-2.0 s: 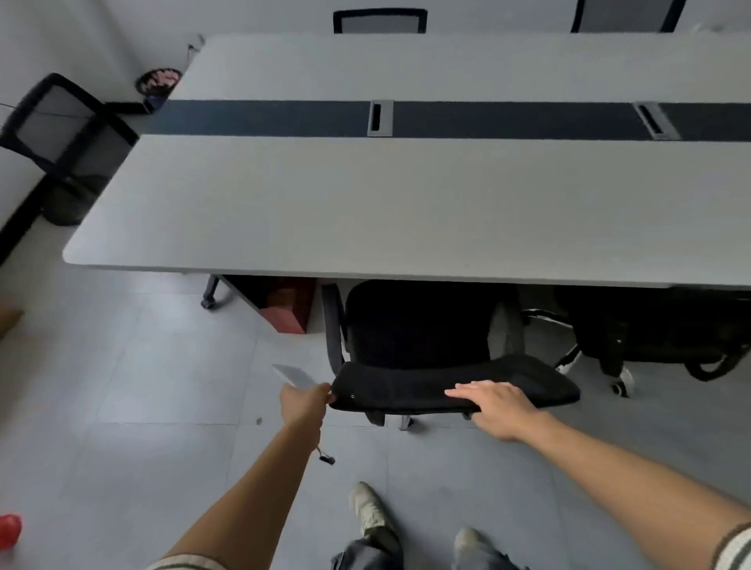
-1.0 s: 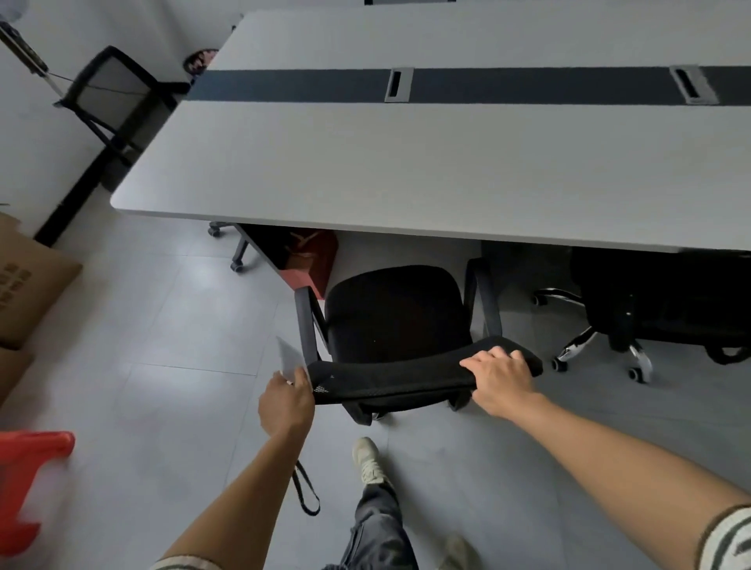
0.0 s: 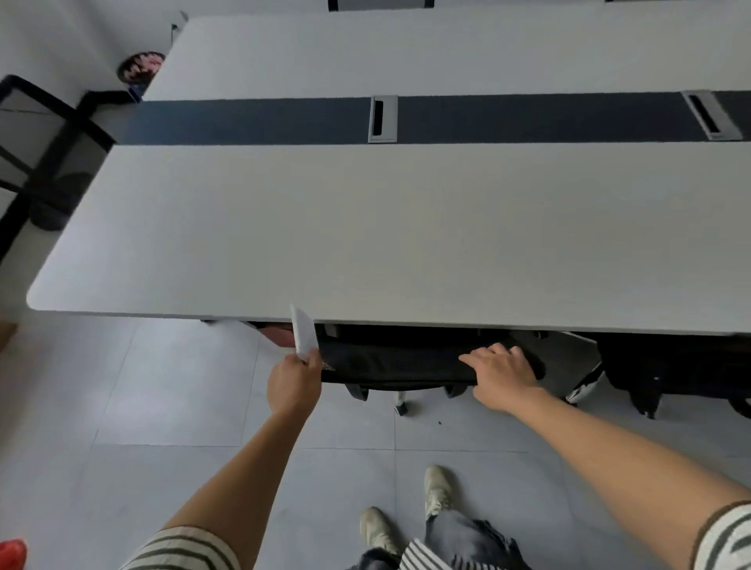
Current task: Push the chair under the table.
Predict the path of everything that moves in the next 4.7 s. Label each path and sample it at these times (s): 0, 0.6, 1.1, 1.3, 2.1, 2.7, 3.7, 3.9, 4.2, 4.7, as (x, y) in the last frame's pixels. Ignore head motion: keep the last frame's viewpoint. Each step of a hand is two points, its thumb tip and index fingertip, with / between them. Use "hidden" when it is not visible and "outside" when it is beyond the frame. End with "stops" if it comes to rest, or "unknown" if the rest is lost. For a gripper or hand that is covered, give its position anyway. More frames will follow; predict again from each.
black mesh office chair: (411, 364) (397, 367) (452, 380) stops
black mesh office chair: (47, 147) (47, 147) (47, 147) (47, 147) (34, 189) (72, 180) (16, 177) (0, 180) outside (35, 172)
white badge with black lanyard: (304, 333) (92, 372) outside outside outside outside outside outside outside outside
left hand: (309, 352)/(307, 377) (111, 374)/(145, 383) outside outside outside outside outside outside outside outside
right hand: (477, 381)/(461, 353) (272, 380)/(272, 348) outside outside outside outside outside outside outside outside

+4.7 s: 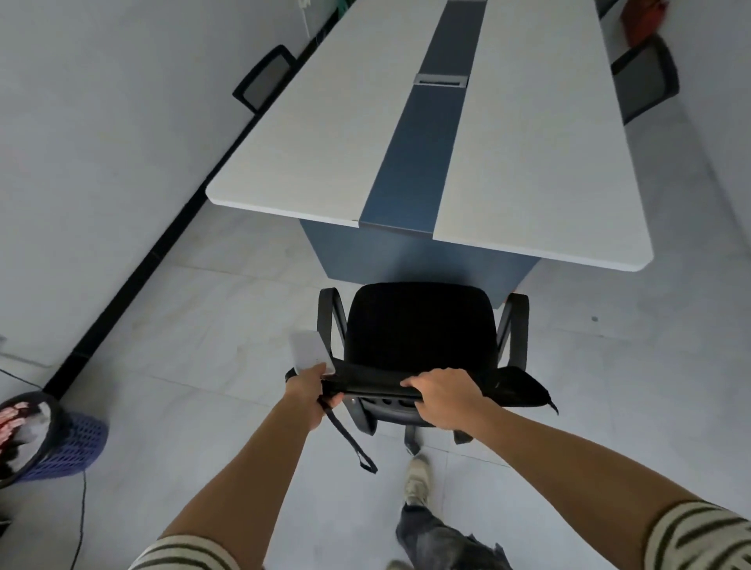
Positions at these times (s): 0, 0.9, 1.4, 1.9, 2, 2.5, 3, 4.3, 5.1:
black mesh office chair: (420, 355) (395, 296) (369, 263) stops
black mesh office chair: (265, 80) (265, 80) (265, 80) (265, 80) (265, 80) (265, 80) (260, 93) (257, 140) (266, 156)
white badge with black lanyard: (311, 353) (242, 260) (47, 210) (45, 134) (47, 117) (86, 68) (141, 30) (223, 57) (211, 64)
left hand: (330, 367)/(329, 373) (250, 270)/(261, 282) (63, 220)/(79, 230) (55, 146)/(62, 152) (57, 129)/(64, 136) (90, 77)/(91, 82) (142, 39)/(141, 42) (213, 59)/(218, 65) (203, 70)/(205, 73)
right hand: (414, 395)/(398, 376) (331, 300)/(341, 285) (165, 222)/(180, 217) (144, 164)/(159, 164) (145, 148)/(159, 149) (164, 101)/(176, 105) (199, 65)/(213, 65) (184, 93)/(201, 96) (183, 114)/(201, 112)

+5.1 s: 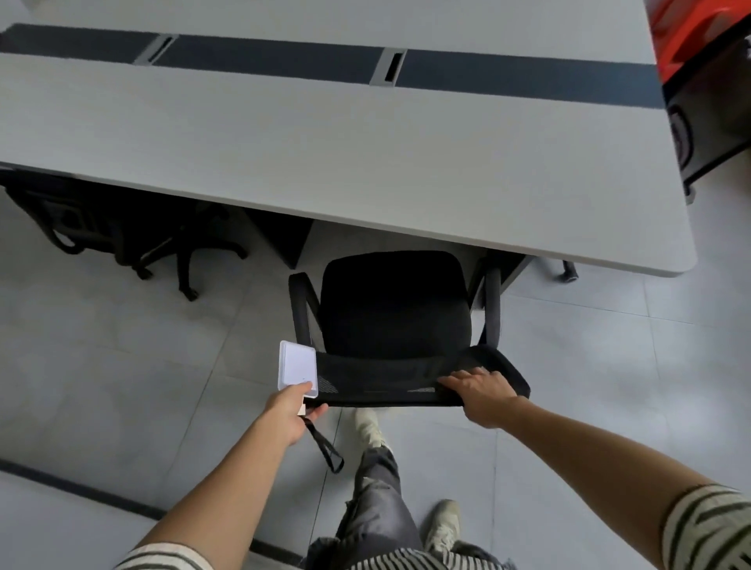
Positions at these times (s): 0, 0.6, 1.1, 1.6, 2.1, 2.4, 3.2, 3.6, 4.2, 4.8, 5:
black mesh office chair: (399, 335) (385, 288) (366, 291) (301, 264) stops
black mesh office chair: (106, 221) (106, 221) (106, 221) (106, 221) (106, 221) outside (13, 197) (25, 208) outside outside outside
white badge with black lanyard: (298, 369) (279, 248) (254, 217) (78, 244) outside outside outside outside outside outside outside
left hand: (314, 388)/(313, 389) (291, 260)/(289, 264) (264, 232)/(263, 239) (93, 253)/(102, 259) outside outside outside outside outside outside outside
right hand: (469, 397)/(440, 372) (420, 295)/(406, 277) (372, 297)/(374, 276) (228, 246)/(234, 238) (20, 248)/(28, 244) outside outside outside outside outside outside

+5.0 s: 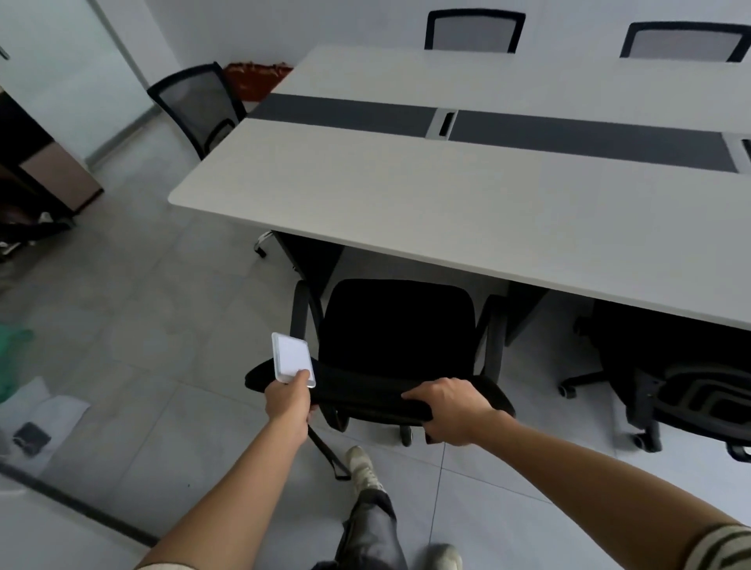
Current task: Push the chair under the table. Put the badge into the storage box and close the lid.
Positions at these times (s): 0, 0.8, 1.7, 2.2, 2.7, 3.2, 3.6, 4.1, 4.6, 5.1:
black mesh office chair: (393, 358) (386, 277) (289, 230) hidden hidden hidden hidden hidden hidden hidden
white badge with black lanyard: (293, 360) (324, 230) (58, 246) outside outside outside outside outside outside outside
left hand: (305, 374)/(299, 377) (332, 239)/(330, 248) (73, 260)/(80, 268) outside outside outside outside outside outside outside
right hand: (420, 414)/(399, 386) (413, 277)/(409, 264) (175, 218)/(172, 214) (29, 199)/(31, 199) outside outside outside outside outside outside

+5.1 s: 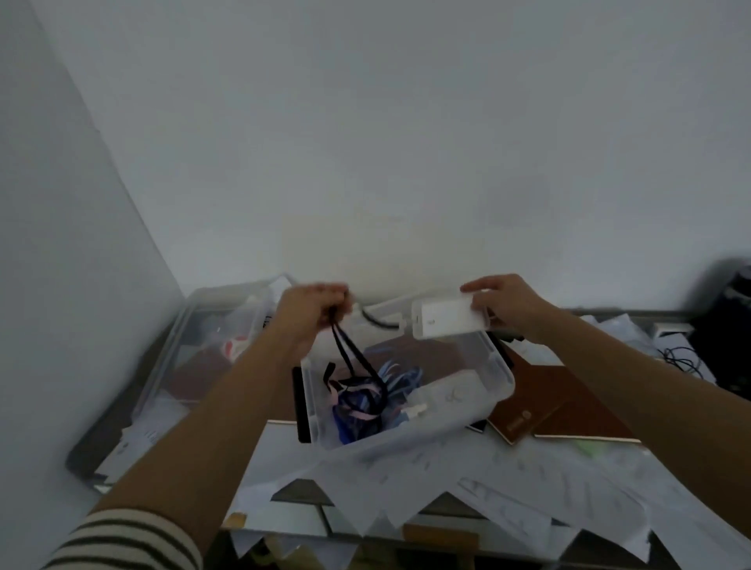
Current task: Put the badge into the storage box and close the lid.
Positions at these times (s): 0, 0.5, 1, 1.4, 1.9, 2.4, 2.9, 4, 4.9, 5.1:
white badge with black lanyard: (448, 316) (445, 375) (452, 397) (447, 394) (447, 394) (447, 394) (447, 394) hidden hidden hidden
clear plastic box lid: (209, 347) (209, 347) (209, 347) (209, 347) (214, 355) (211, 340) (342, 343) (400, 359) stops
left hand: (340, 300)/(348, 293) (364, 400)/(358, 410) (390, 416)/(381, 428) (312, 349)/(317, 348) (190, 416)/(189, 426) (157, 398)/(167, 408) (245, 370)/(250, 381) (314, 370)/(301, 375) (314, 365)/(298, 371) (289, 371)/(298, 383)
right hand: (474, 303)/(460, 293) (455, 351)/(449, 349) (456, 363)/(453, 367) (385, 317)/(380, 313) (256, 305)/(266, 305) (248, 282)/(250, 286) (385, 272)/(388, 266) (451, 308)/(469, 315) (458, 314)/(473, 315) (446, 312)/(463, 304)

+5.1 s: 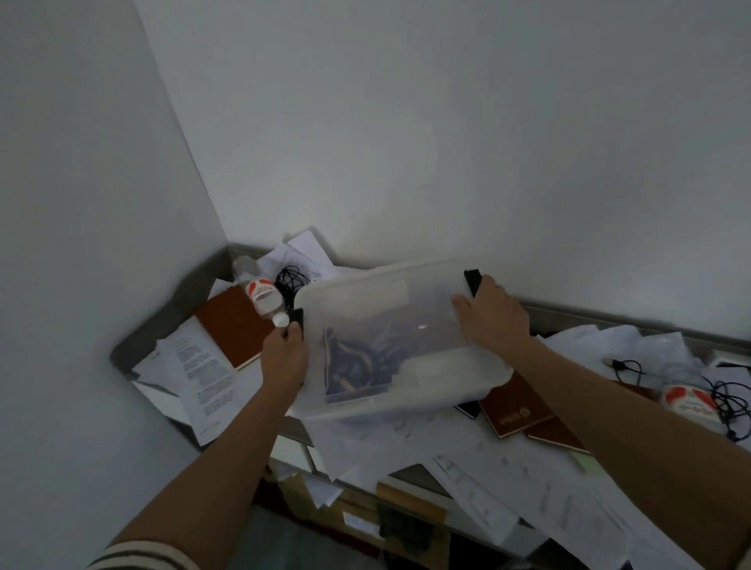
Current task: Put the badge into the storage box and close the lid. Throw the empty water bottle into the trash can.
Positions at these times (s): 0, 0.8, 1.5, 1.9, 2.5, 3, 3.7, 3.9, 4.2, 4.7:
clear plastic storage box: (397, 353) outside outside outside outside outside hidden hidden hidden hidden
clear plastic box lid: (395, 335) outside outside outside outside outside hidden hidden hidden hidden
empty water bottle with red label: (690, 402) (690, 402) (690, 402) (690, 402) (690, 402) (690, 402) (690, 402) (684, 415) (618, 366) (400, 299)
left hand: (291, 321)/(299, 333) outside outside outside outside (285, 449)/(288, 446) (516, 385)/(507, 366) (515, 389)/(501, 376) (497, 362)/(499, 355) (310, 296)/(311, 293)
right hand: (457, 292)/(479, 287) (117, 531)/(145, 476) outside outside (189, 539)/(191, 521) (392, 424)/(390, 406) (657, 387)/(680, 357) (641, 399)/(679, 360) (589, 355)/(613, 309) (379, 298)/(393, 256)

